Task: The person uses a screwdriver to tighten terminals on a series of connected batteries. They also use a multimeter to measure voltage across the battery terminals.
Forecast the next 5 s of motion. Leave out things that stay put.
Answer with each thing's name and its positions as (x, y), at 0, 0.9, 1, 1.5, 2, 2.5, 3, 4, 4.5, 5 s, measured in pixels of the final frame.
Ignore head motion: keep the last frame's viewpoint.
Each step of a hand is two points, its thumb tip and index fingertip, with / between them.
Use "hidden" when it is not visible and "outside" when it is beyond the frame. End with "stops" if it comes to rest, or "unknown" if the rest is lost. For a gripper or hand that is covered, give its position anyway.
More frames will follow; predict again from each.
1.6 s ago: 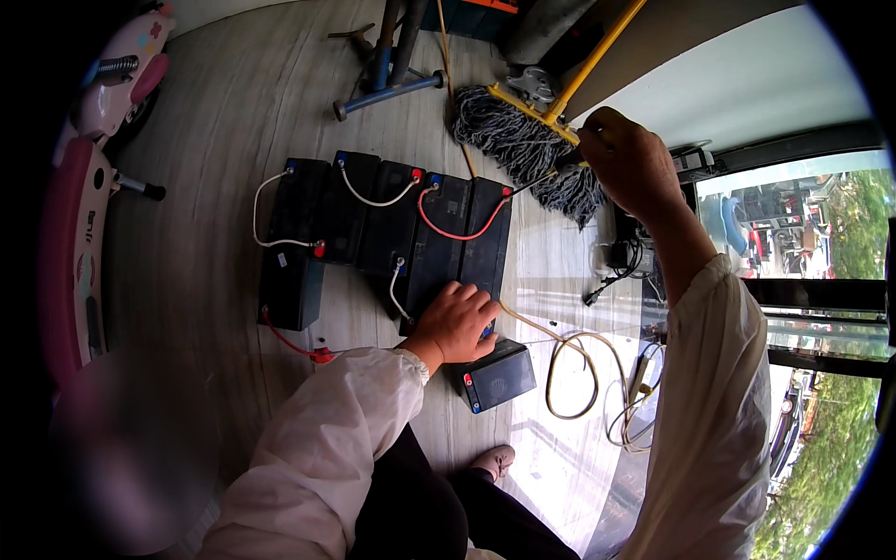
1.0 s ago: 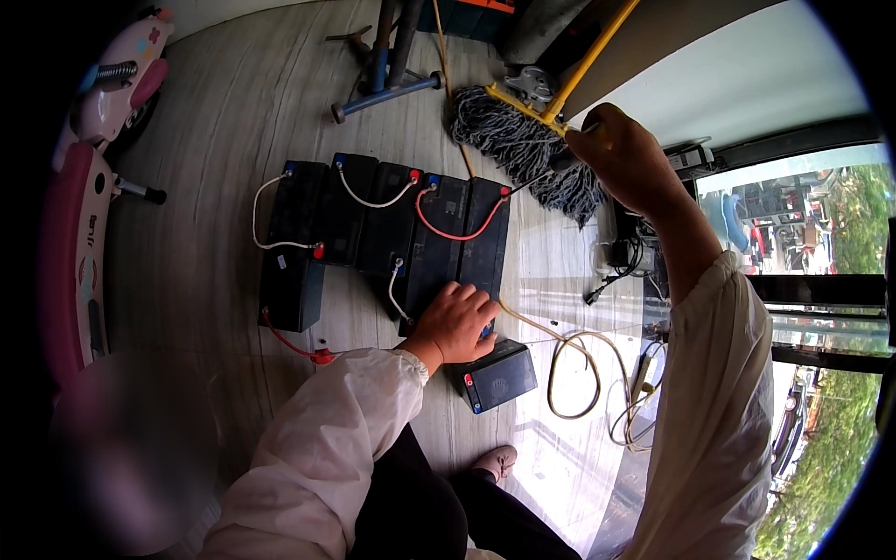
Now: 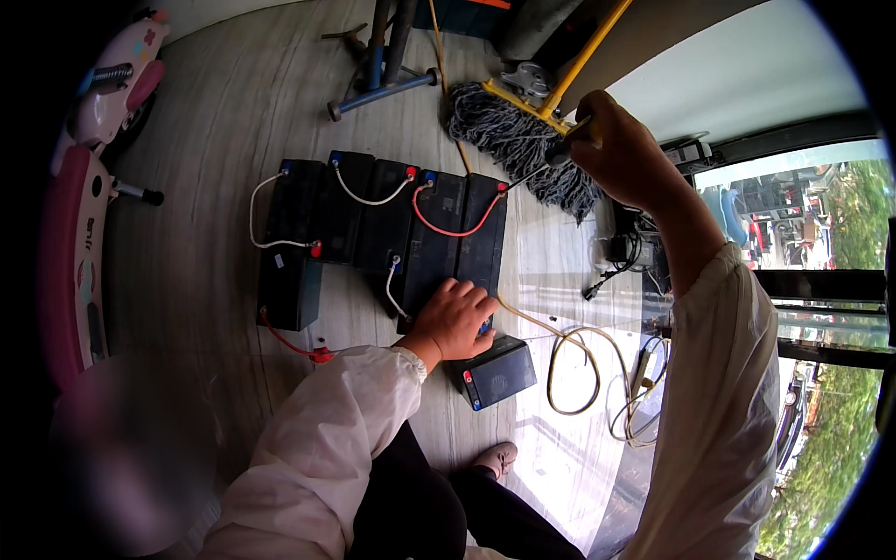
right hand: (570, 127)/(578, 114) (574, 131)/(589, 125) (570, 124)/(582, 117) (592, 147)/(598, 132) (573, 145)/(581, 124) (574, 131)/(585, 115) (575, 141)/(587, 127) (580, 143)/(599, 126) (570, 129)/(584, 111) (581, 149)/(592, 127)

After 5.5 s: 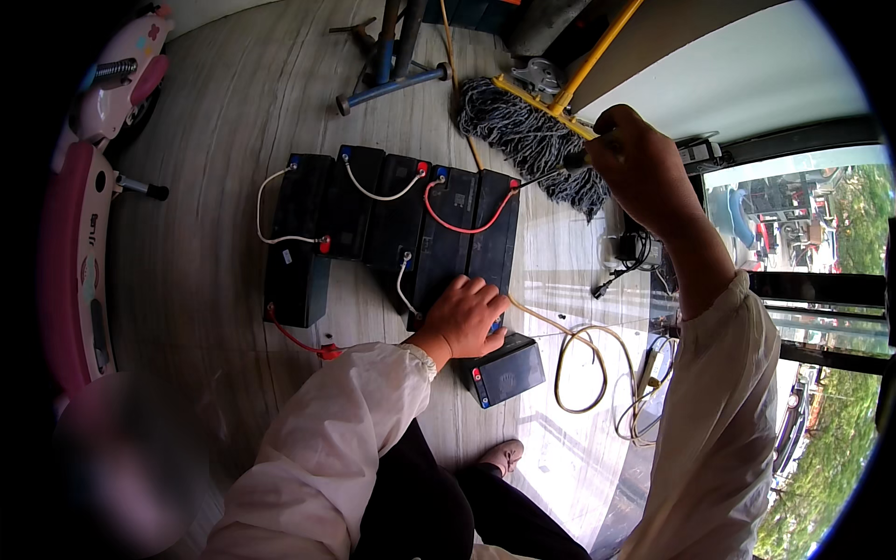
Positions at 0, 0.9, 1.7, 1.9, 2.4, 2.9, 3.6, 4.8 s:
long screwdriver with yellow and gray handle: (568, 164) (583, 182) (609, 227) (610, 238) (627, 251) (627, 281) (625, 293) (591, 533)
short red jumper wire: (458, 230) (454, 236) (452, 248) (455, 249) (452, 253) (460, 254) (423, 236) (451, 257)
small metal terminal screw: (514, 189) (516, 201) (526, 242) (533, 241) (524, 253) (537, 264) (502, 258) (448, 272)
right hand: (593, 149)/(602, 132) (622, 183)/(622, 164) (659, 219)/(664, 204) (658, 245)/(664, 223) (694, 234)/(686, 229) (687, 287)/(687, 276) (671, 306)/(684, 288) (650, 542)/(640, 535)

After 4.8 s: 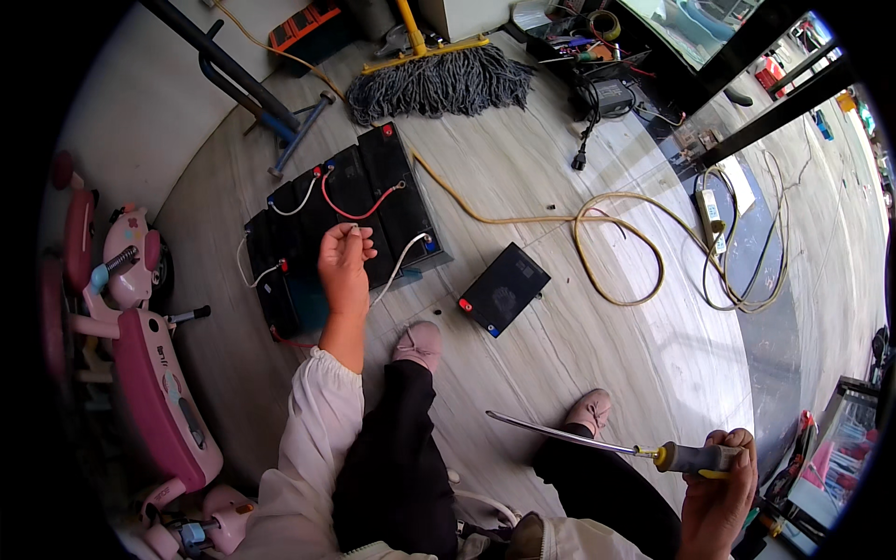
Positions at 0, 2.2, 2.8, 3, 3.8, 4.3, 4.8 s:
long screwdriver with yellow and gray handle: (650, 454) outside outside outside outside outside outside
small metal terminal screw: (357, 230) hidden hidden hidden hidden outside outside
left hand: (354, 228)/(356, 224) outside outside/(736, 559) outside outside outside outside
right hand: (750, 446)/(736, 437) outside outside outside unknown

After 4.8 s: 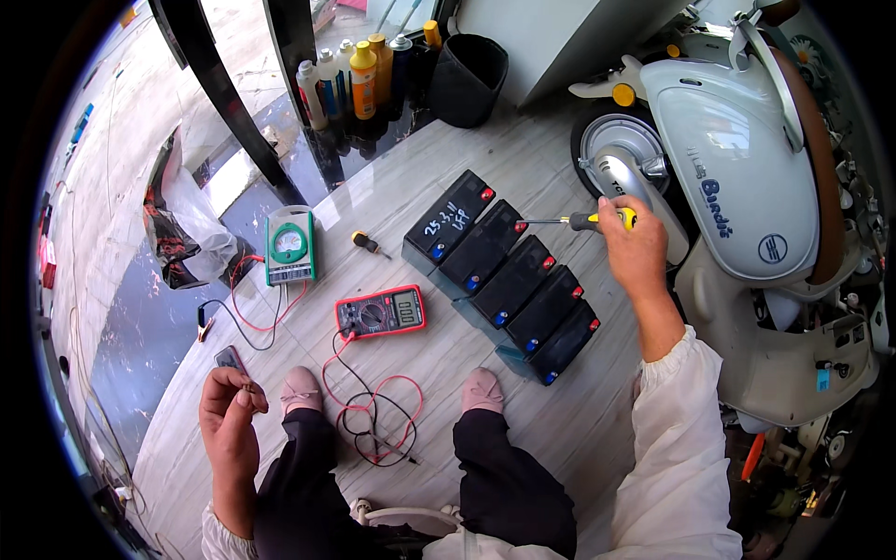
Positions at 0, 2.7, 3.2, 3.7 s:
long screwdriver with yellow and gray handle: (573, 221) (463, 224) stops
right hand: (601, 201)/(609, 211) (484, 200)/(498, 182) (484, 203)/(506, 178) (489, 206)/(506, 186)

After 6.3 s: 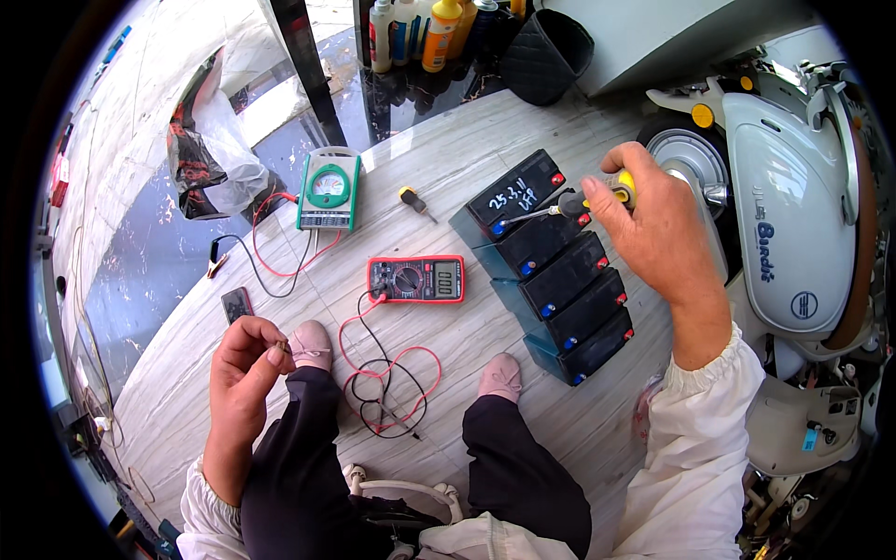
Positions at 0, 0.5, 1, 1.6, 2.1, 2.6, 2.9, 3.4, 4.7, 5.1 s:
long screwdriver with yellow and gray handle: (561, 207) (557, 207) (557, 205) (554, 209) (560, 204) (560, 206) (560, 207) (563, 209) (537, 288) (537, 291)
small metal terminal screw: (283, 344) (282, 345) (283, 343) (288, 342) (289, 340) (302, 335) (306, 332) (313, 327) (408, 262) (414, 266)
small metal terminal screw: (501, 224) (498, 224) (501, 224) (500, 225) (501, 224) (500, 225) (501, 224) (503, 224) (312, 286) (312, 286)
left hand: (278, 347)/(277, 341) (279, 346)/(278, 341) (279, 348)/(278, 339) (285, 346)/(283, 337) (285, 345)/(284, 336) (296, 338)/(293, 330) unknown
right hand: (595, 184)/(612, 171) (593, 199)/(607, 175) (593, 196)/(607, 168) (585, 205)/(602, 173) (595, 191)/(614, 167) (598, 199)/(612, 170) (603, 209)/(614, 175) (595, 204)/(617, 175) (623, 324)/(640, 281) (622, 330)/(637, 285)

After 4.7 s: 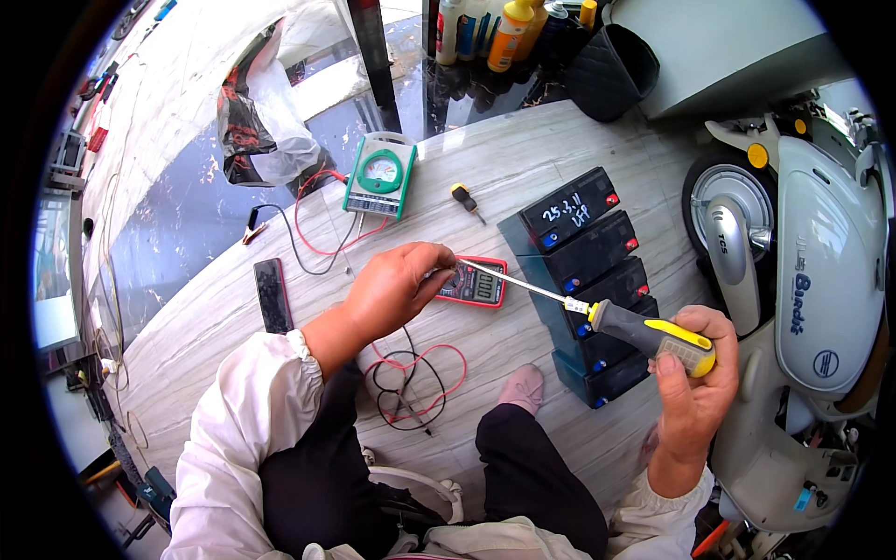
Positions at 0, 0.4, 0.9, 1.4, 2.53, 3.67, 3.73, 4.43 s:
long screwdriver with yellow and gray handle: (587, 311) (586, 314) (589, 320) (636, 246) (618, 228) (621, 255) (611, 239) (612, 217)
small metal terminal screw: (456, 262) (462, 267) (475, 271) (561, 239) (547, 237) hidden hidden hidden
left hand: (448, 277)/(447, 263) (454, 276)/(451, 262) (468, 278)/(466, 266) (554, 240)/(553, 231) (391, 265)/(394, 260) (362, 271)/(365, 263) (378, 262)/(377, 253) (54, 249)/(69, 208)
right hand: (663, 361)/(685, 320) (661, 367)/(683, 324) (652, 377)/(677, 336) (690, 273)/(695, 239) (659, 210)/(680, 206) (661, 226)/(678, 214) (651, 233)/(669, 219) (643, 195)/(659, 185)

